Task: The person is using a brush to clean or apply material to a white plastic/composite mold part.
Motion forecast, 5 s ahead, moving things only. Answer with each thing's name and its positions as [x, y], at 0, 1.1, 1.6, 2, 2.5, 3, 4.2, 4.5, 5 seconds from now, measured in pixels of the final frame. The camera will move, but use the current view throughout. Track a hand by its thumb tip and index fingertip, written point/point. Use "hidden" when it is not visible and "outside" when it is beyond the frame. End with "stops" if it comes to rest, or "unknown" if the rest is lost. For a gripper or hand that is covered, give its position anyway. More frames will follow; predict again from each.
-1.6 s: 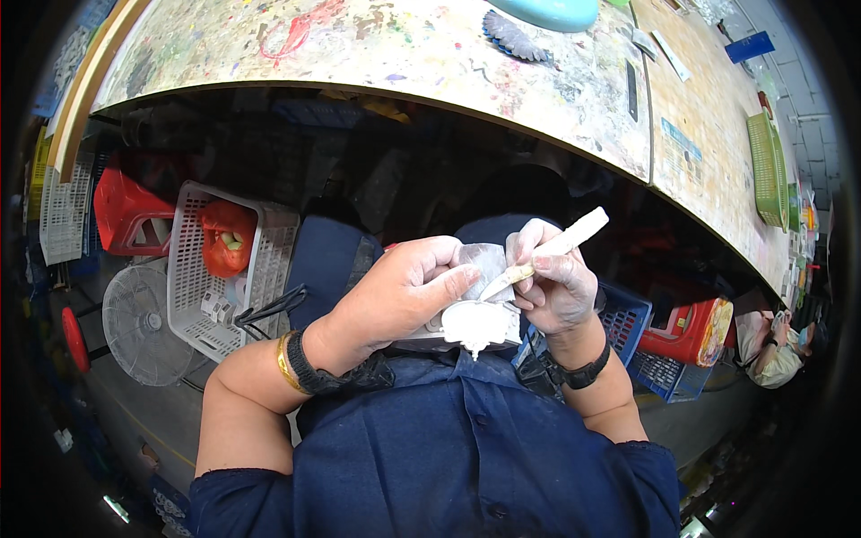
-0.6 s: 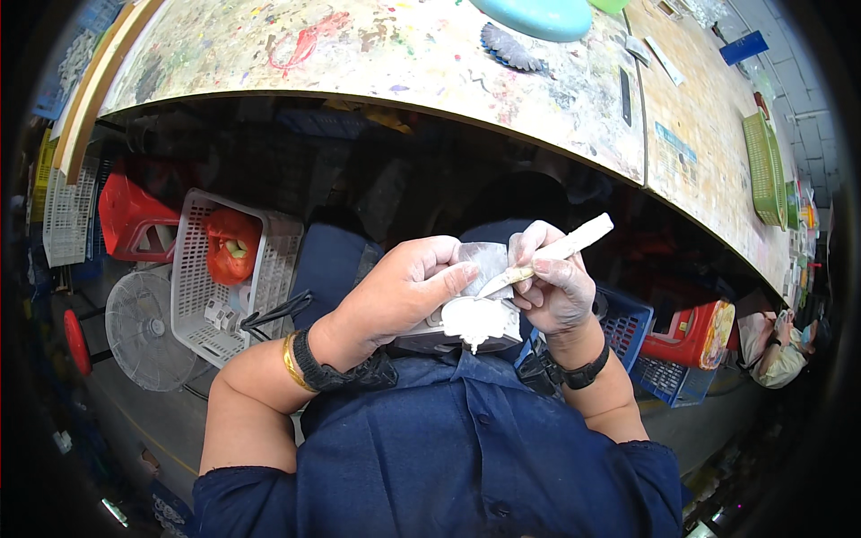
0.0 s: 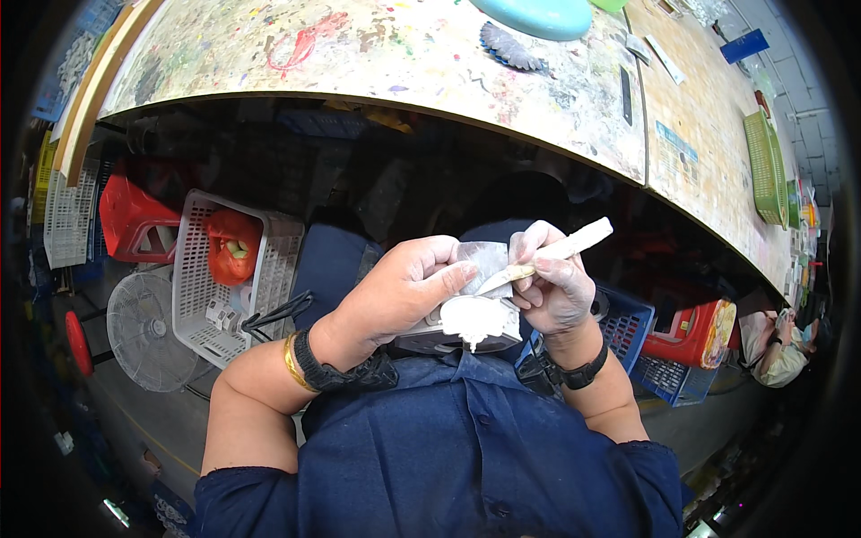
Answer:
white octagonal molded frame: hidden [468, 279] [471, 261] [509, 202] [509, 183] [448, 118] [425, 86] stops
knife with white wrapped handle: [545, 257] [561, 280] [560, 265] [611, 229] [601, 206] [651, 238] outside outside [607, 41]
folded gray sandpaper piece: hidden [459, 219] [435, 151] [380, 14] [446, 24] stops
right hand: [546, 263]/[529, 257] [529, 281]/[545, 255] [510, 280]/[539, 239] [553, 239]/[591, 191] [545, 229]/[569, 174] [624, 223]/[613, 173] outside outside [593, 40]/[585, 29]

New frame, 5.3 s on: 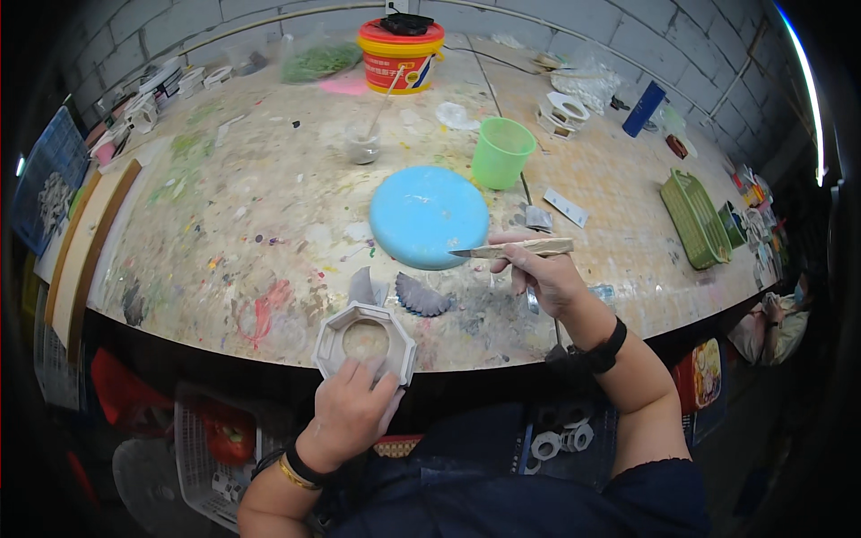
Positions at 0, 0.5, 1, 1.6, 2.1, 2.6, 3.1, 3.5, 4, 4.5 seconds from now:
white octagonal molded frame: [365, 346] [362, 359] [374, 373] [378, 375] [383, 377] [380, 376] [384, 375] [390, 374] [414, 398] [404, 396]
knife with white wrapped handle: [514, 249] [505, 375] [502, 394] [505, 394] [504, 397] [511, 401] [511, 403] [512, 400] [532, 414] [540, 406]
left hand: [395, 397]/[390, 381] [401, 404]/[394, 387] [410, 422]/[404, 402] [415, 422]/[410, 403] [417, 423]/[415, 405] [417, 423]/[413, 406] [421, 423]/[417, 407] [424, 423]/[420, 406] [420, 435]/[409, 404] [413, 439]/[399, 405]
right hand: [506, 253]/[492, 244] [516, 383]/[497, 369] [510, 408]/[491, 391] [511, 409]/[495, 391] [510, 412]/[493, 394] [518, 416]/[501, 400] [508, 420]/[496, 405] [515, 417]/[497, 398] [550, 436]/[519, 404] [563, 424]/[529, 396]

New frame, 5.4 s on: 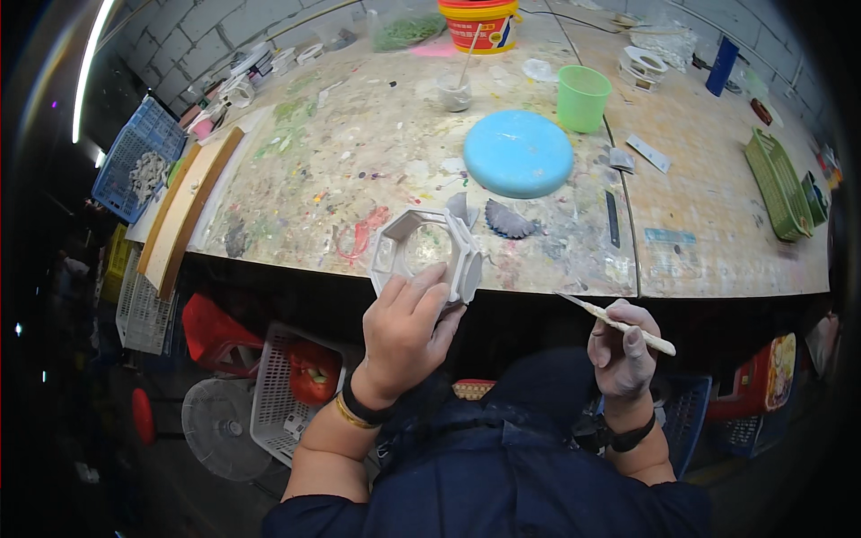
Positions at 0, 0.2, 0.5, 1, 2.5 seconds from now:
white octagonal molded frame: [425, 256] [414, 249] [403, 237] [390, 230] [400, 205]
left hand: [450, 310]/[446, 290] [442, 301]/[439, 281] [429, 291]/[427, 271] [417, 279]/[415, 260] [380, 186]/[367, 179]
right hand: [637, 332]/[607, 312] [635, 328]/[608, 311] [634, 325]/[612, 311] [630, 316]/[608, 305] [632, 312]/[612, 302]

